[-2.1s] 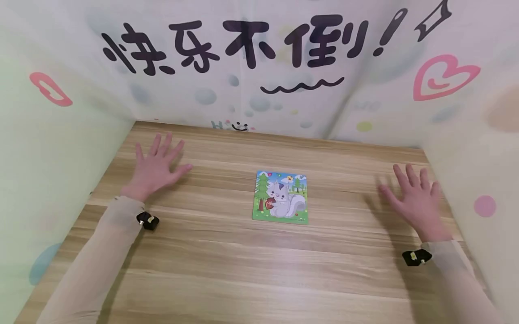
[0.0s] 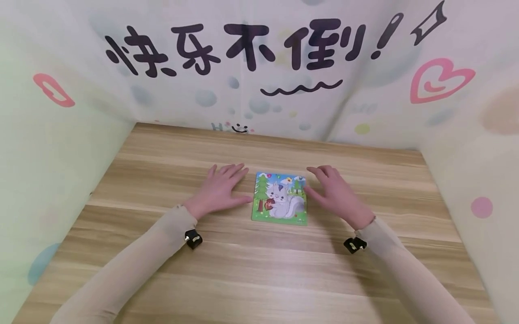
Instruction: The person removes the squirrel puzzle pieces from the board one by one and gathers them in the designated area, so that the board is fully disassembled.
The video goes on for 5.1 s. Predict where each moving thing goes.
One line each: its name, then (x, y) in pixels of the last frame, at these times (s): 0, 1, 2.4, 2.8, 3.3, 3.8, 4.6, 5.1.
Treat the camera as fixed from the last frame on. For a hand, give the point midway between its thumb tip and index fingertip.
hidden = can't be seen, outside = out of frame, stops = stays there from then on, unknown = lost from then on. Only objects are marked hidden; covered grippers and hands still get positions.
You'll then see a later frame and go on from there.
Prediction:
left hand: (249, 183) (261, 182) unknown
right hand: (305, 179) (270, 182) stops

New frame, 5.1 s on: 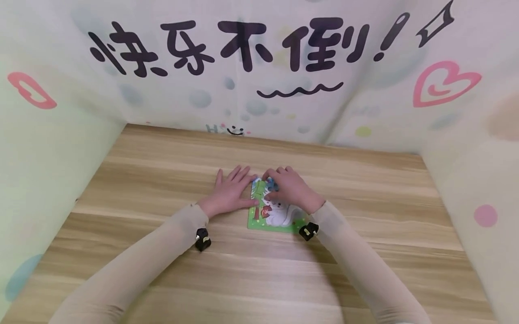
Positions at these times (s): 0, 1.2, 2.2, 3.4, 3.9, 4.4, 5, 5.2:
puzzle piece with green treetop: (261, 188) (292, 189) (327, 189) stops
right hand: (264, 189) (296, 191) (328, 189) (332, 185) (302, 187) (276, 193) stops

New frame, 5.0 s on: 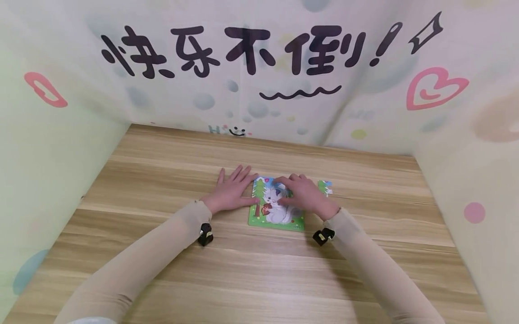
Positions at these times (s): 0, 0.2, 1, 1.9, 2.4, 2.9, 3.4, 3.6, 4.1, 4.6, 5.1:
puzzle piece with sky and squirrel ears: (277, 186) (277, 186) (276, 187) (276, 187) (278, 188) (280, 188) (286, 188) (299, 189) (329, 185) (339, 187) (343, 188)
right hand: (274, 192) (273, 193) (272, 193) (272, 192) (272, 192) (276, 190) (290, 192) (301, 191) (331, 186) (342, 189) (344, 190)

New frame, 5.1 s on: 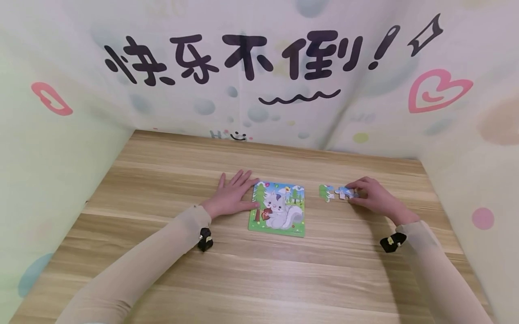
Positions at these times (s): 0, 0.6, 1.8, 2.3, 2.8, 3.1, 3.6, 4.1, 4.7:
right hand: (346, 195) (347, 196) (352, 196) (351, 193) (311, 200) (291, 207) stops

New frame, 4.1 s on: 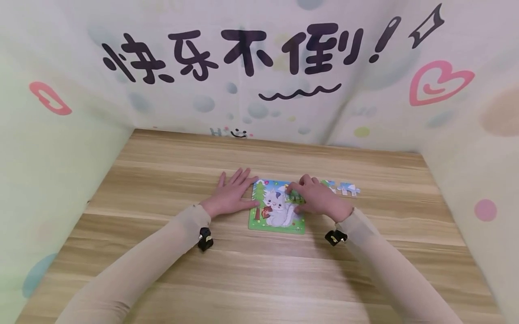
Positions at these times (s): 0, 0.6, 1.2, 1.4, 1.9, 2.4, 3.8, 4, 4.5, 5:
puzzle piece with sun and small trees: (294, 194) (296, 194) (295, 193) (294, 194) (294, 193) (315, 196) (369, 192) stops
right hand: (290, 203) (291, 202) (292, 199) (292, 198) (298, 194) (317, 197) (369, 193) stops

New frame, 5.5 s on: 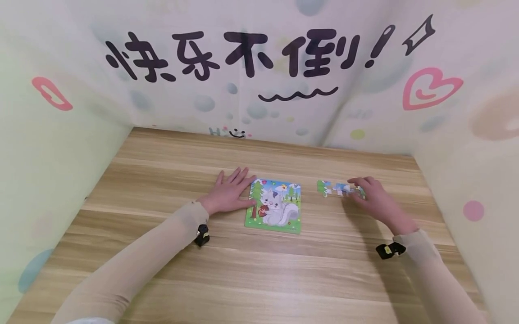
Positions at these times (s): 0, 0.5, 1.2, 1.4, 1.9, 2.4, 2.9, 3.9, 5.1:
right hand: (347, 188) (313, 191) (272, 201) (270, 202) (267, 207) (265, 209) (264, 207) (263, 206) (264, 201)

